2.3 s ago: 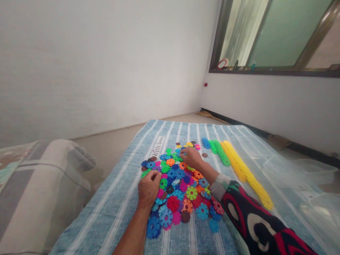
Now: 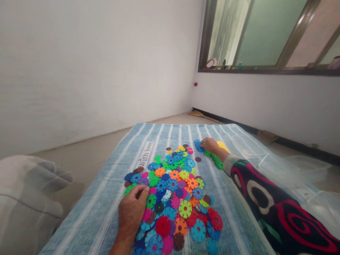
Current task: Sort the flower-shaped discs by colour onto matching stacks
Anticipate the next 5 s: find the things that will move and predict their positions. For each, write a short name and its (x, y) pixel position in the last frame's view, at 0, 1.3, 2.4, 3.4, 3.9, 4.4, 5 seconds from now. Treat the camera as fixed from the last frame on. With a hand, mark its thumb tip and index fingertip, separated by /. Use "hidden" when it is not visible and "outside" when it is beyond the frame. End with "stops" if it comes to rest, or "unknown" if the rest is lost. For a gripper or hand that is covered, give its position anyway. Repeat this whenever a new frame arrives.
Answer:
blue flower disc: hidden (172, 184) (201, 145) hidden hidden hidden hidden
blue flower disc: hidden hidden hidden (167, 184) (161, 186) (164, 177) (201, 146)
right hand: (202, 146)/(200, 147) (170, 192)/(176, 181) (203, 146)/(202, 147) (182, 173)/(182, 173) (162, 192)/(165, 184) (164, 180)/(165, 180) (203, 148)/(201, 149)

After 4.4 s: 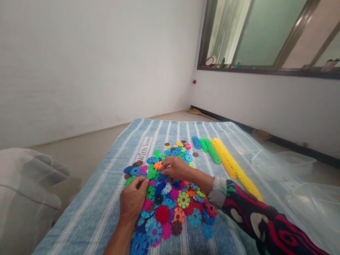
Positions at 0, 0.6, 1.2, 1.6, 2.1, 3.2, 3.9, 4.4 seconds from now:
blue flower disc: (163, 170) (198, 142) (199, 143) hidden hidden hidden hidden hidden
blue flower disc: (195, 185) (195, 185) (195, 185) (195, 185) (195, 185) (193, 186) (201, 143) (200, 145)
right hand: (162, 173)/(163, 173) (200, 144)/(198, 145) (203, 141)/(200, 142) (195, 159)/(193, 161) (175, 173)/(174, 175) (194, 185)/(201, 189) (203, 145)/(202, 146) (203, 145)/(202, 145)

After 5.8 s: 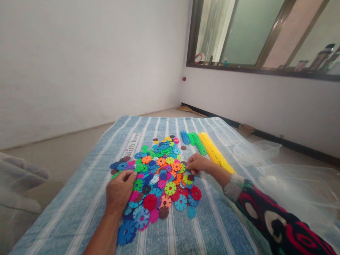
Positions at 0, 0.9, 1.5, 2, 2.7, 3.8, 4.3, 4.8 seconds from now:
blue flower disc: (188, 169) (190, 138) (188, 139) hidden hidden hidden hidden hidden
left hand: (135, 173)/(135, 175) (135, 173)/(135, 176) (136, 174)/(134, 176) (135, 174)/(135, 176) (137, 176)/(138, 177) (158, 188)/(160, 181) (139, 179)/(142, 169) (136, 179)/(141, 175)
right hand: (187, 168)/(190, 170) (193, 141)/(191, 142) (191, 140)/(189, 140) (190, 145)/(189, 147) (184, 173)/(182, 175) (184, 176)/(182, 179) stops

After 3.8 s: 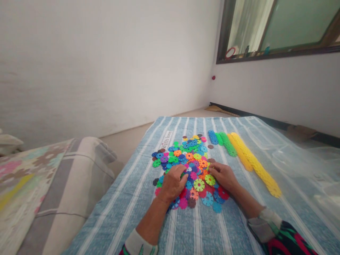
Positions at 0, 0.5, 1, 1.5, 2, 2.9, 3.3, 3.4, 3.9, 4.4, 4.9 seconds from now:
green flower disc: hidden hidden (172, 163) (181, 163) (198, 170) (223, 139) (221, 138) (221, 139) hidden hidden hidden
left hand: (186, 175)/(188, 169) (171, 165)/(174, 158) (169, 165)/(173, 162) (180, 163)/(182, 161) (195, 171)/(199, 172) (184, 165)/(185, 163) (181, 164)/(181, 162) (180, 164)/(181, 162) (168, 163)/(169, 160) (173, 165)/(173, 164) (169, 163)/(170, 163)
right hand: (210, 169)/(208, 172) (210, 169)/(207, 171) (210, 170)/(208, 173) (209, 168)/(206, 169) (200, 173)/(196, 172) (224, 140)/(223, 143) (224, 139)/(223, 141) (224, 139)/(223, 141) (217, 143)/(217, 147) (187, 159)/(187, 160) (177, 164)/(179, 166)

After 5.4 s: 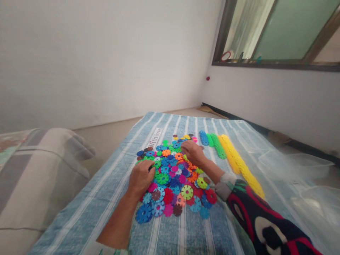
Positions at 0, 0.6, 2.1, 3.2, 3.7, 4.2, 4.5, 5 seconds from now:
green flower disc: (182, 147) (211, 141) hidden hidden hidden hidden hidden hidden
left hand: (154, 168)/(157, 165) (144, 166)/(143, 168) (148, 175)/(147, 179) (137, 170)/(139, 165) (144, 172)/(147, 168) (145, 174)/(146, 167) (147, 174)/(147, 161) (146, 168)/(144, 159)
right hand: (183, 148)/(182, 151) (213, 141)/(213, 145) (163, 192)/(165, 190) (175, 180)/(176, 181) (176, 180)/(175, 182) (174, 182)/(173, 183) stops

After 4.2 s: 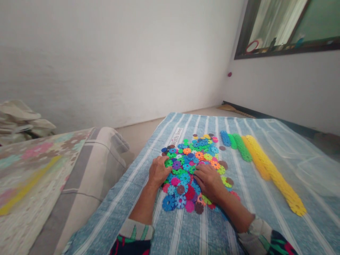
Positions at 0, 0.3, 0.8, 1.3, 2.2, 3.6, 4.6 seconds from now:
green flower disc: (168, 163) (168, 163) (167, 159) (192, 164) (244, 151) (246, 153) hidden
left hand: (168, 167)/(169, 160) (170, 167)/(169, 156) (169, 161)/(167, 153) (192, 168)/(192, 160) (188, 163)/(188, 159) (184, 162)/(185, 161) (172, 157)/(172, 155)
right hand: (195, 176)/(193, 177) (195, 176)/(193, 178) (193, 174)/(194, 177) (195, 167)/(193, 163) (247, 150)/(241, 149) (247, 157)/(246, 153) (228, 161)/(227, 160)

